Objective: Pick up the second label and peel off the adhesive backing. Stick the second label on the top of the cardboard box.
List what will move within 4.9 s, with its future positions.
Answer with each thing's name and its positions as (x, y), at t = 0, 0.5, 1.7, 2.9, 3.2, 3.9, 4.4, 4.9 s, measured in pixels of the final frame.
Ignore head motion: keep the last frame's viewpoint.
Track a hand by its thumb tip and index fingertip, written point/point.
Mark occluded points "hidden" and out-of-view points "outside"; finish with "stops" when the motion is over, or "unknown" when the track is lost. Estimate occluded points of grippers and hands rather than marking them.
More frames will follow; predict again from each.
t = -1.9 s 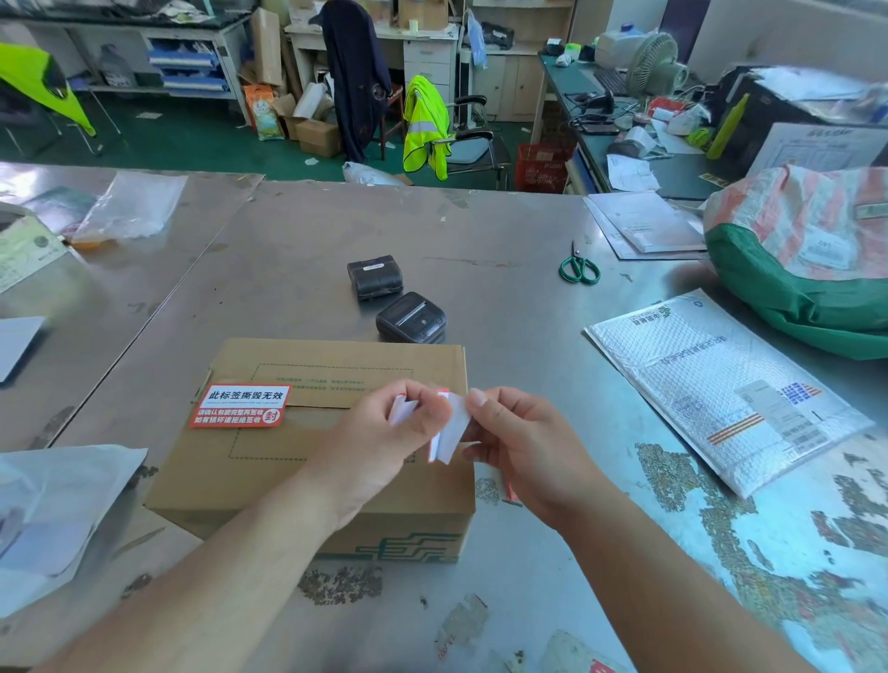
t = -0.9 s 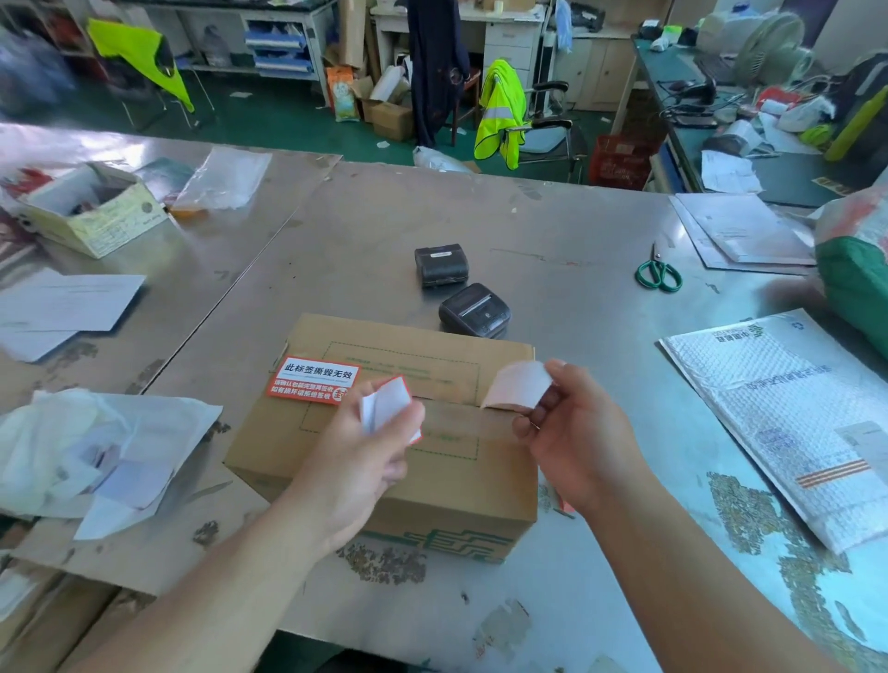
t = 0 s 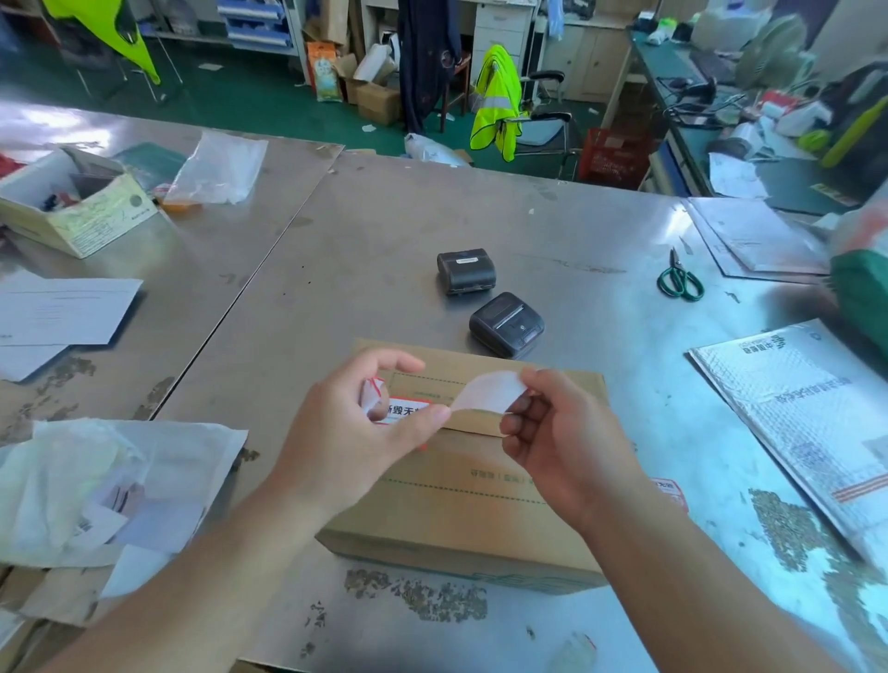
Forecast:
red and white seal label: (488, 393) (434, 368) (455, 406) (475, 418) (468, 430) stops
white red-edged backing paper: (372, 398) (360, 379) (330, 387) (408, 388) (409, 401) (416, 411) (400, 414) (360, 406)
left hand: (444, 410)/(422, 374) (418, 360)/(409, 376) (372, 368)/(373, 404) (447, 390)/(419, 414) (439, 405)/(404, 421) (439, 406)/(400, 427) (439, 425)/(388, 428) (400, 420)/(353, 425)
right hand: (517, 378)/(513, 389) (501, 352)/(482, 385) (497, 409)/(493, 430) (495, 405)/(530, 433) (491, 415)/(526, 445) (489, 417)/(516, 440) (488, 425)/(542, 436) (488, 449)/(539, 441)

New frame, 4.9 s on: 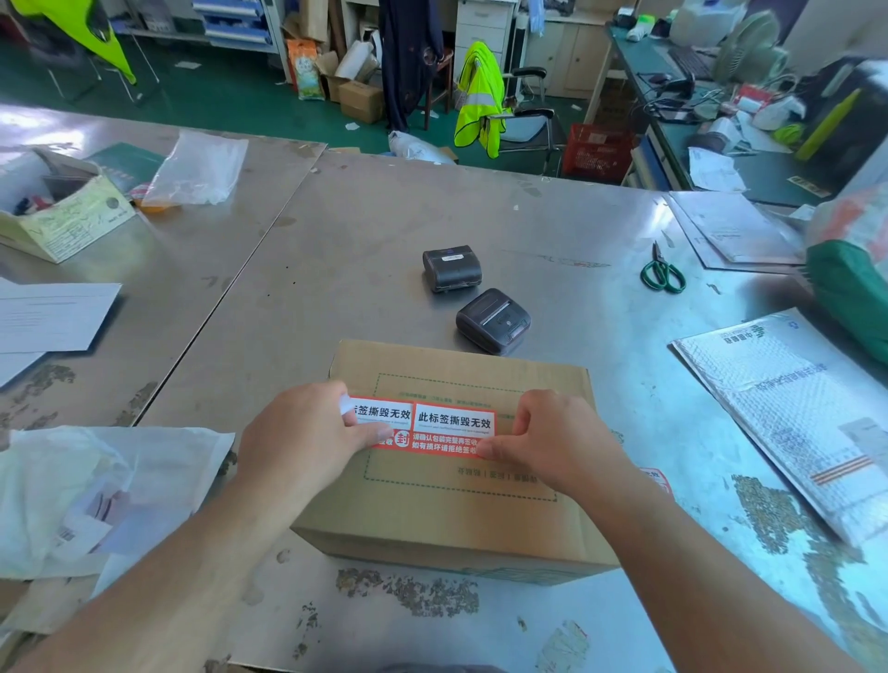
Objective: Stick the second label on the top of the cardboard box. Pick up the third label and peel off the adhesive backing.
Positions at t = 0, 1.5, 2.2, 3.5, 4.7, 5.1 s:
red and white seal label: hidden hidden (670, 502) (640, 484) (674, 447) (695, 442)
white red-edged backing paper: (346, 405) (385, 408) (543, 419) hidden hidden hidden
left hand: (387, 417)/(339, 424) (418, 420)/(376, 422) (589, 419)/(541, 438) (611, 405)/(591, 424) (591, 400)/(602, 404) (635, 388)/(654, 432)
right hand: (475, 444)/(525, 434) (480, 438)/(526, 441) (665, 440)/(706, 486) (672, 471)/(680, 494) (695, 454)/(708, 466) (730, 457)/(731, 456)

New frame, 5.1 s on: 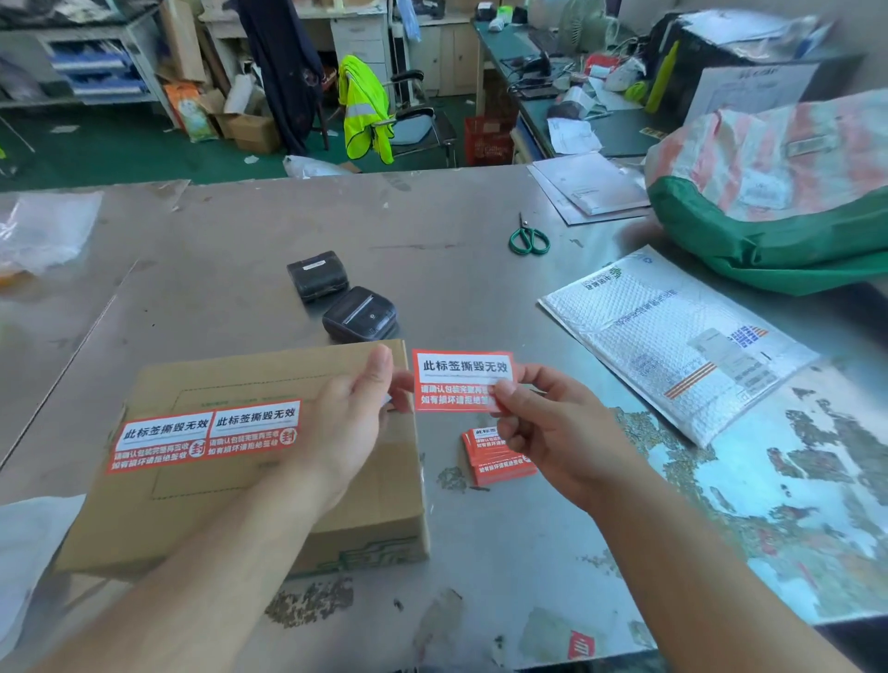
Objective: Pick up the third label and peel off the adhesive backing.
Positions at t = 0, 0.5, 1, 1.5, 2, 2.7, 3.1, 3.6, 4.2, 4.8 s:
red and white seal label: (462, 382) (444, 416) (434, 429) (425, 435) (404, 436) (374, 427) (377, 430) (391, 424) (400, 425) (404, 420)
white red-edged backing paper: hidden (370, 414) (346, 430) (341, 436) (341, 435) (309, 433) (320, 426) (325, 425) (334, 419) (343, 416)
left hand: (378, 343)/(424, 382) (421, 400)/(407, 413) (402, 403)/(399, 430) (386, 419)/(403, 431) (391, 414)/(402, 429) (343, 410)/(375, 430) (357, 424)/(378, 412) (372, 414)/(392, 414) (378, 421)/(395, 412) (386, 410)/(397, 411)
right hand: (494, 388)/(497, 386) (476, 405)/(486, 421) (474, 407)/(480, 418) (449, 417)/(463, 423) (430, 433)/(414, 440) (415, 422)/(372, 411) (424, 419)/(374, 420) (442, 409)/(388, 415) (443, 398)/(400, 418) (447, 392)/(403, 425)

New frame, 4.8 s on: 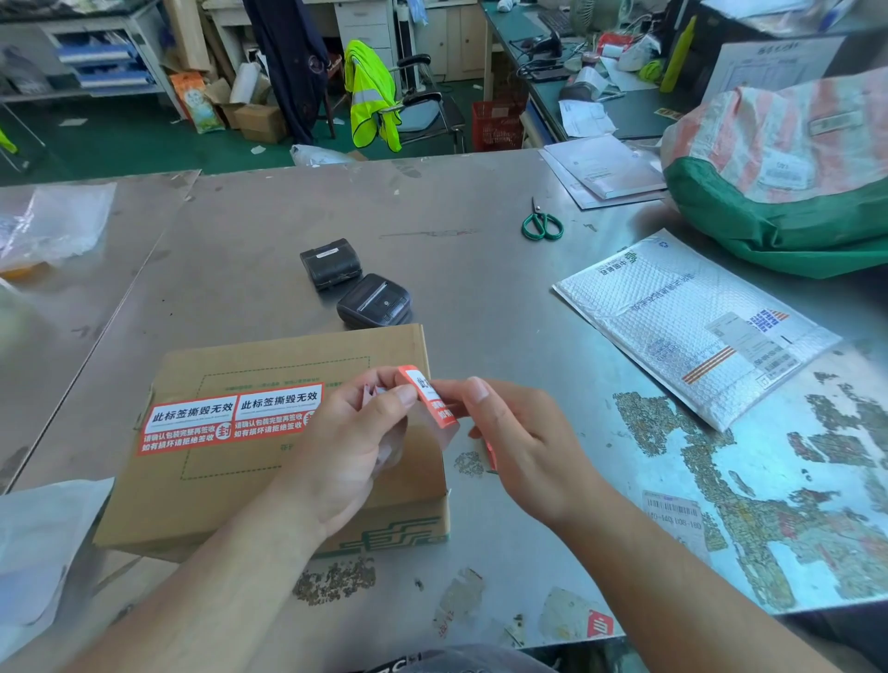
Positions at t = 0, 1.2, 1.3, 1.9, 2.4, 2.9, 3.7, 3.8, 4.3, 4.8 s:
red and white seal label: (430, 401) (454, 394) (454, 393) (468, 417) (471, 422) (463, 413) (450, 418) (455, 417) (466, 408) (480, 391)
white red-edged backing paper: (370, 397) (406, 399) (409, 398) (420, 417) (417, 423) (378, 411) hidden hidden hidden hidden
white red-edged backing paper: hidden hidden hidden (456, 395) (455, 396) (430, 408) (411, 420) (402, 425) (383, 421) (334, 417)
left hand: (413, 391)/(423, 393) (449, 389)/(456, 395) (453, 387)/(458, 401) (466, 414)/(462, 422) (465, 422)/(463, 433) (418, 420)/(418, 416) (435, 395)/(430, 404) (409, 406)/(396, 413) (368, 430)/(361, 397) (401, 402)/(387, 373)
right hand: (475, 372)/(428, 406) (508, 356)/(432, 391) (507, 353)/(432, 389) (480, 373)/(459, 419) (478, 379)/(464, 418) (483, 377)/(458, 410) (475, 379)/(473, 417) (484, 376)/(479, 414) (505, 364)/(504, 397) (508, 363)/(511, 385)

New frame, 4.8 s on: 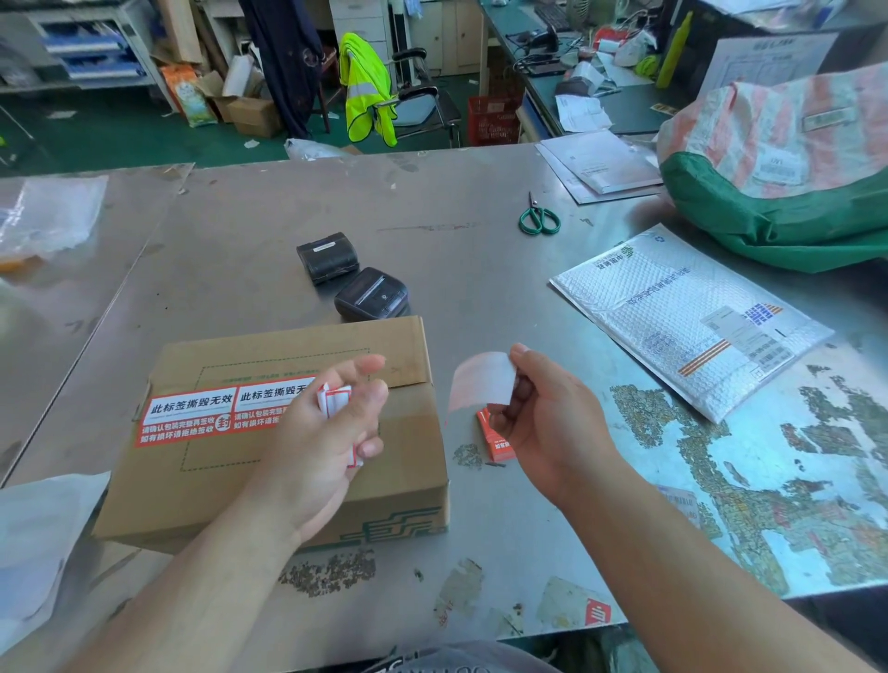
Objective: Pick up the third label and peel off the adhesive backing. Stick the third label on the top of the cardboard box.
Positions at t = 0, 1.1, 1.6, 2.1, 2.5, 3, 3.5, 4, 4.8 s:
red and white seal label: (481, 382) (462, 392) (410, 354) (382, 347) (387, 342) (358, 399) (360, 371) (362, 381) (365, 391)
white red-edged backing paper: (336, 407) (387, 421) (328, 390) (264, 392) (214, 395) (252, 408) (270, 363) (284, 365) (296, 379)
left hand: (403, 391)/(389, 363) (456, 424)/(432, 409) (385, 364)/(373, 378) (356, 360)/(346, 373) (261, 352)/(272, 375) (308, 391)/(303, 418) (317, 361)/(302, 386) (328, 368)/(306, 390) (335, 379)/(311, 399)
right hand: (508, 354)/(512, 375) (482, 369)/(487, 388) (484, 360)/(470, 375) (427, 366)/(420, 393) (435, 358)/(428, 382) (402, 384)/(411, 408) (395, 347)/(411, 374) (390, 355)/(411, 388) (394, 365)/(412, 386)

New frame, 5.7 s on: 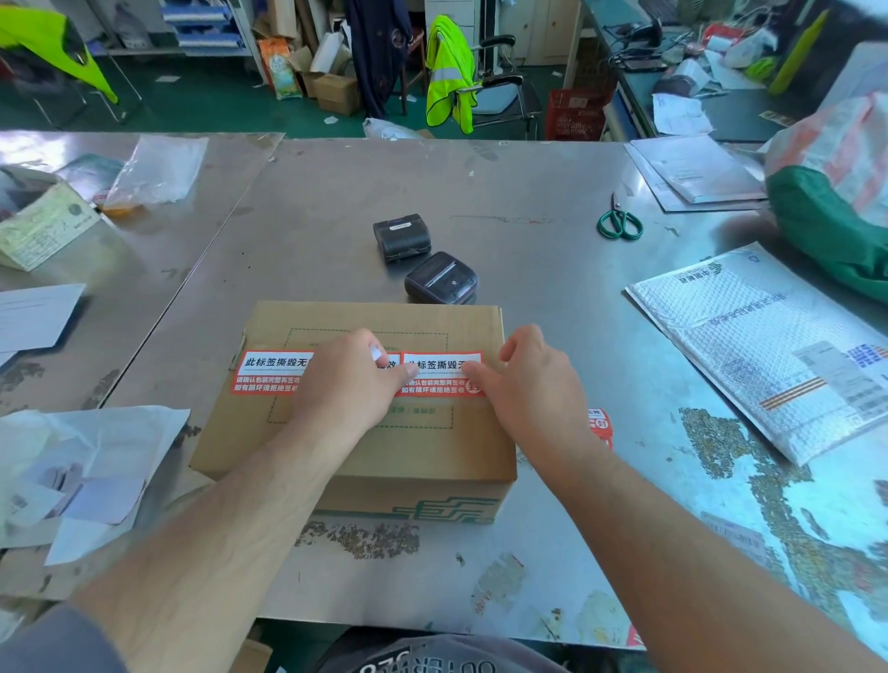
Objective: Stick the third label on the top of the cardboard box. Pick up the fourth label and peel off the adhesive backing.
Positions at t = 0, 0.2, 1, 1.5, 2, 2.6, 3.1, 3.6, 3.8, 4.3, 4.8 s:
red and white seal label: (598, 423) (598, 423) (598, 423) (598, 423) (598, 423) (598, 423) (589, 398) (592, 390) (592, 395) (601, 404) (625, 384)
white red-edged backing paper: (377, 354) (381, 362) (379, 357) (377, 354) (471, 360) (468, 370) stops
left hand: (414, 359)/(382, 363) (425, 375)/(385, 369) (423, 358)/(382, 368) (414, 344)/(382, 360) (498, 355)/(465, 368) stops
right hand: (471, 358)/(507, 358) (460, 376)/(500, 365) (469, 353)/(499, 364) (523, 354)/(549, 382) (579, 372)/(594, 402) (602, 378)/(610, 404) (590, 402)/(619, 420) (583, 417)/(601, 437) (586, 418)/(601, 438) (603, 425)/(611, 440) (611, 407)/(606, 413)

